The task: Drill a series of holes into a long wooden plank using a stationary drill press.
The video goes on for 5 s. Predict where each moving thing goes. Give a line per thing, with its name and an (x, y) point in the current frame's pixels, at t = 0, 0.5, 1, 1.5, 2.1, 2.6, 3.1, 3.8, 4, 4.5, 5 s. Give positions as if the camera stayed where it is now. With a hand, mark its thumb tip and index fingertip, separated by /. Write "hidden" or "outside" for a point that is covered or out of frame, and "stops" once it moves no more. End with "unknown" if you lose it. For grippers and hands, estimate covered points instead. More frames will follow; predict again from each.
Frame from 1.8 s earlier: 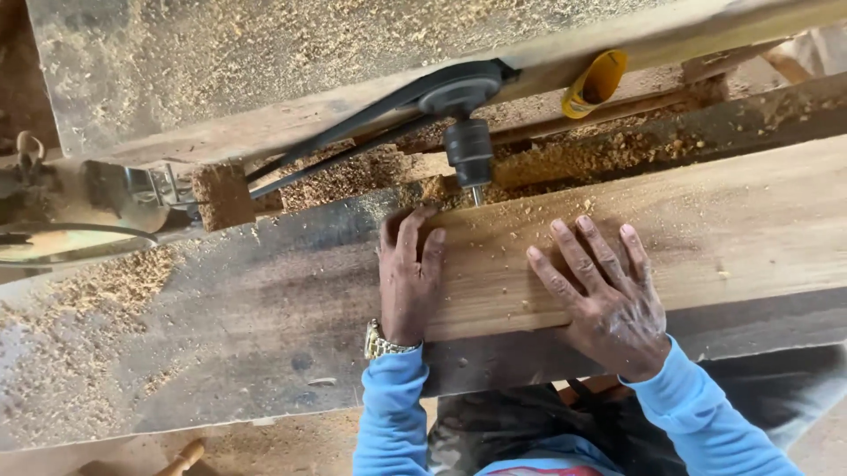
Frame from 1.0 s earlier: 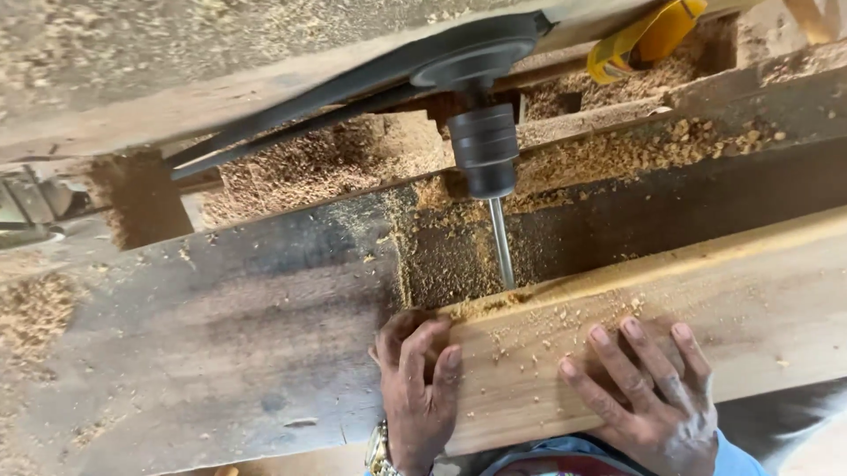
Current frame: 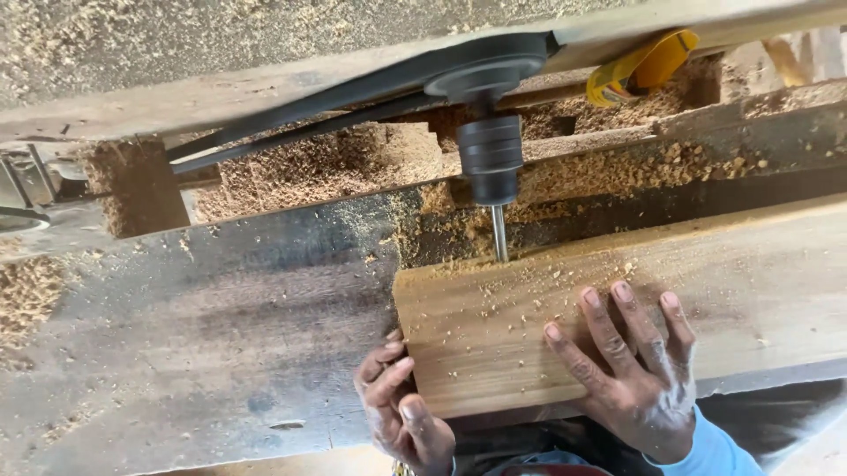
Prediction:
long light wooden plank: (629, 301) (633, 292) (635, 288) (661, 280) (686, 306) (621, 341) (607, 353) (600, 354) (601, 343) (604, 340) (596, 336)
left hand: (410, 405)/(409, 361) (395, 380)/(406, 346) (381, 357)/(397, 324) (431, 307)/(406, 277) (457, 286)/(424, 260) (445, 362)/(411, 332) unknown
right hand: (575, 358)/(549, 329) (544, 377)/(551, 316) (584, 332)/(550, 301) (610, 319)/(553, 290) (602, 351)/(573, 296) (555, 404)/(545, 359) (568, 394)/(569, 374) (536, 417)/(538, 378) (535, 437)/(537, 382) (537, 440)/(529, 384) (533, 433)/(525, 380)

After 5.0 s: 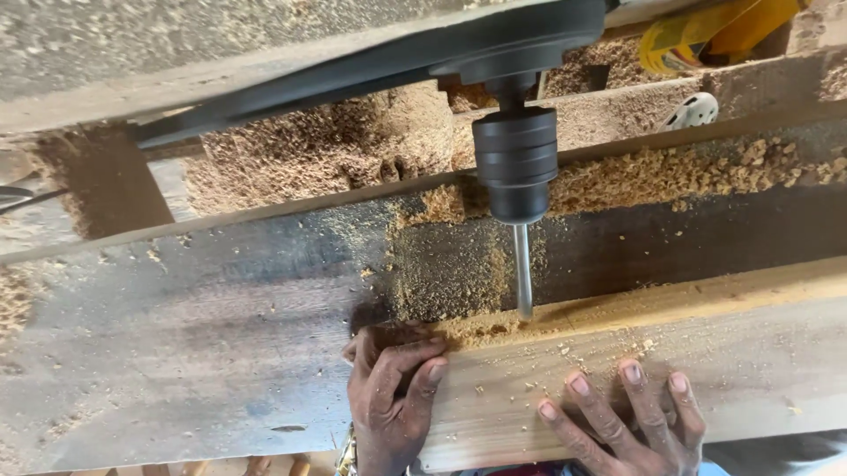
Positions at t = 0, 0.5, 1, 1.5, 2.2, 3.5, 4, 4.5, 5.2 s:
long light wooden plank: (642, 364) (637, 362) (650, 376) (675, 382) (684, 378) (692, 369) (716, 368) (745, 378) (760, 379)
left hand: (446, 363)/(435, 347) (418, 412)/(392, 373) outside/(415, 424) (400, 468)/(412, 428) (403, 448)/(418, 418) (404, 435)/(416, 408) (403, 428)/(417, 399) (406, 420)/(421, 392) (410, 418)/(423, 392)
right hand: (557, 456)/(550, 395) (557, 445)/(548, 392) (557, 425)/(542, 387) (581, 411)/(539, 381) (569, 422)/(542, 381) (581, 399)/(547, 373) (594, 400)/(553, 376) (623, 398)/(559, 376) (627, 401)/(562, 376)

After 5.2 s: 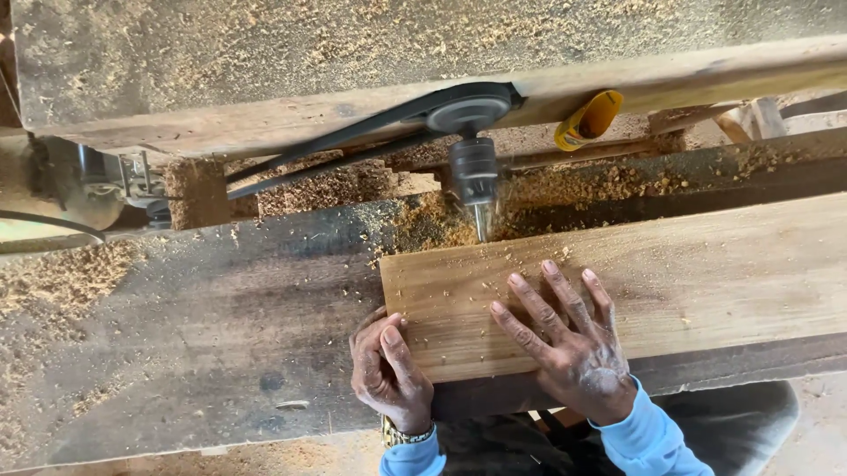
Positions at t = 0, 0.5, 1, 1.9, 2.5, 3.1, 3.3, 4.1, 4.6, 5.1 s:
long light wooden plank: (611, 291) (645, 300) (713, 317) (708, 327) (682, 320) (611, 294) (591, 288) (581, 287) (584, 287) (639, 303)
left hand: (387, 330)/(397, 320) (391, 332)/(401, 319) (429, 295)/(405, 261) (428, 287)/(432, 274) (360, 364)/(388, 340) (344, 351)/(365, 333) (353, 354)/(368, 340) (352, 348)/(362, 334) (352, 340)/(364, 324) (396, 300)/(387, 276)
right hand: (549, 350)/(495, 306) (551, 347)/(503, 308) (538, 364)/(520, 316) (537, 353)/(546, 328) (540, 336)/(547, 320) (618, 293)/(620, 282) (618, 290)/(619, 283) (620, 290)/(621, 287) (620, 294)/(618, 288) (641, 297)/(639, 294)

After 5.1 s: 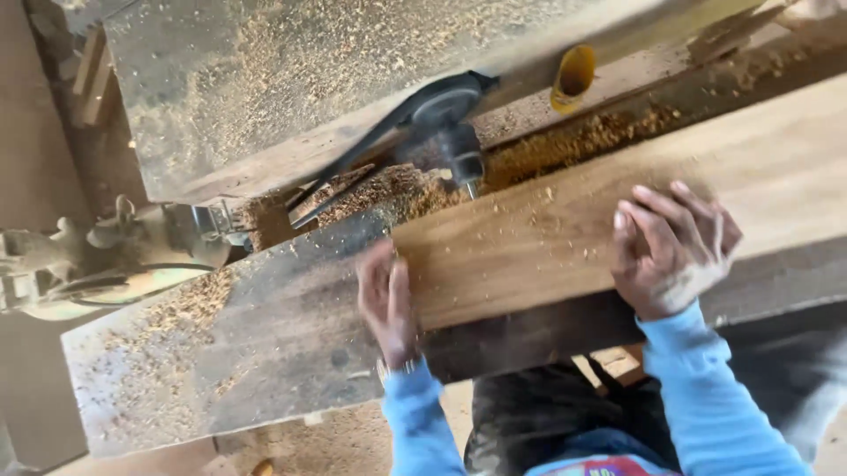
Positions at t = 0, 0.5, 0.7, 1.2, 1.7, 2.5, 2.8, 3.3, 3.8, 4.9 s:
long light wooden plank: (622, 218) (673, 214) (677, 216) (637, 217) (597, 217) (555, 220) (555, 220) (559, 223) (568, 221) outside
left hand: (399, 264)/(388, 246) (440, 228)/(423, 210) (440, 238)/(423, 217) (400, 307)/(397, 285) (370, 303)/(385, 281) (363, 308)/(382, 287) (364, 307)/(383, 290) (364, 315)/(382, 296) (382, 321)/(389, 297) (445, 193)/(433, 178)
right hand: (628, 212)/(629, 211) (635, 223)/(633, 222) (638, 220)/(634, 222) (645, 213)/(638, 211) (634, 213)/(629, 209) (640, 226)/(633, 217) (634, 220)/(630, 213) (625, 224)/(627, 216) (625, 203)/(626, 194) (603, 206)/(613, 194)

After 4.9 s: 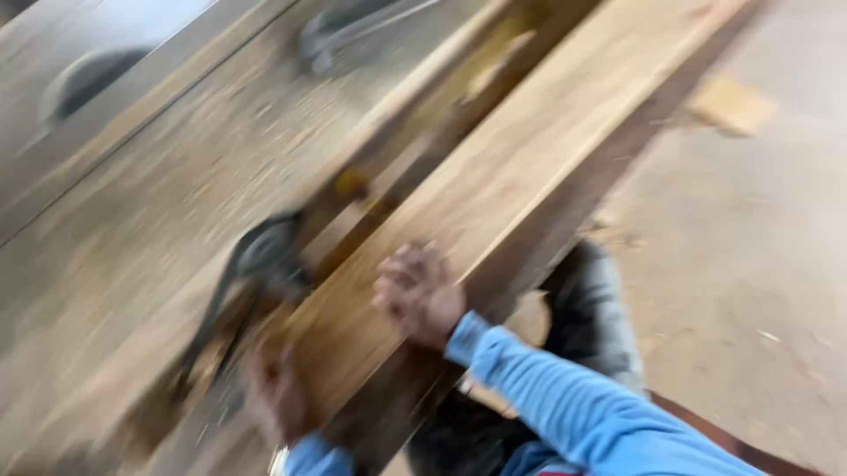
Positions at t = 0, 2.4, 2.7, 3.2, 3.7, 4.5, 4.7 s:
long light wooden plank: (510, 178) hidden hidden hidden (523, 188) (435, 264) (431, 264)

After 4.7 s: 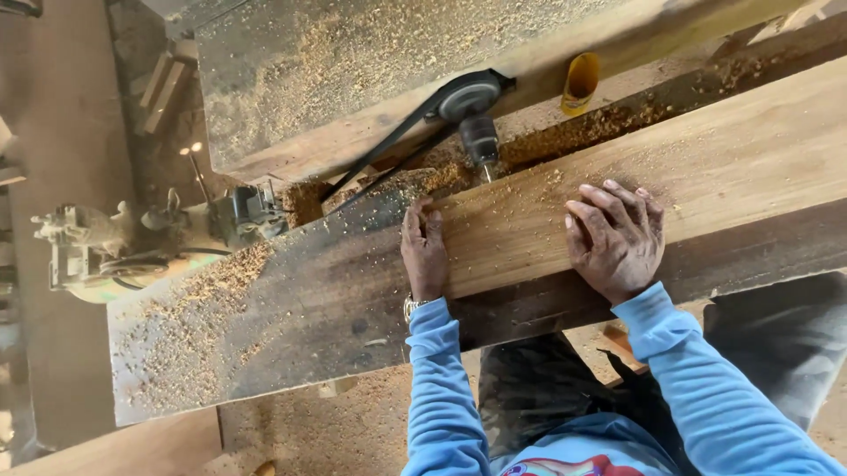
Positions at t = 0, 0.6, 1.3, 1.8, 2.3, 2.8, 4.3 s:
long light wooden plank: (642, 185) (621, 199) (542, 240) (542, 248) (540, 250) (538, 242) (669, 171)
left hand: (435, 212)/(427, 200) (432, 225)/(428, 217) (441, 266)/(416, 255) (436, 265)/(414, 264) (436, 261)/(413, 258) (436, 256)/(413, 253) (419, 229)/(396, 219)
right hand: (571, 216)/(572, 204) (572, 227)/(572, 212) (567, 270)/(572, 260) (572, 292)/(580, 278) (578, 296)/(582, 280) (577, 282)/(582, 268) (549, 196)/(547, 185)

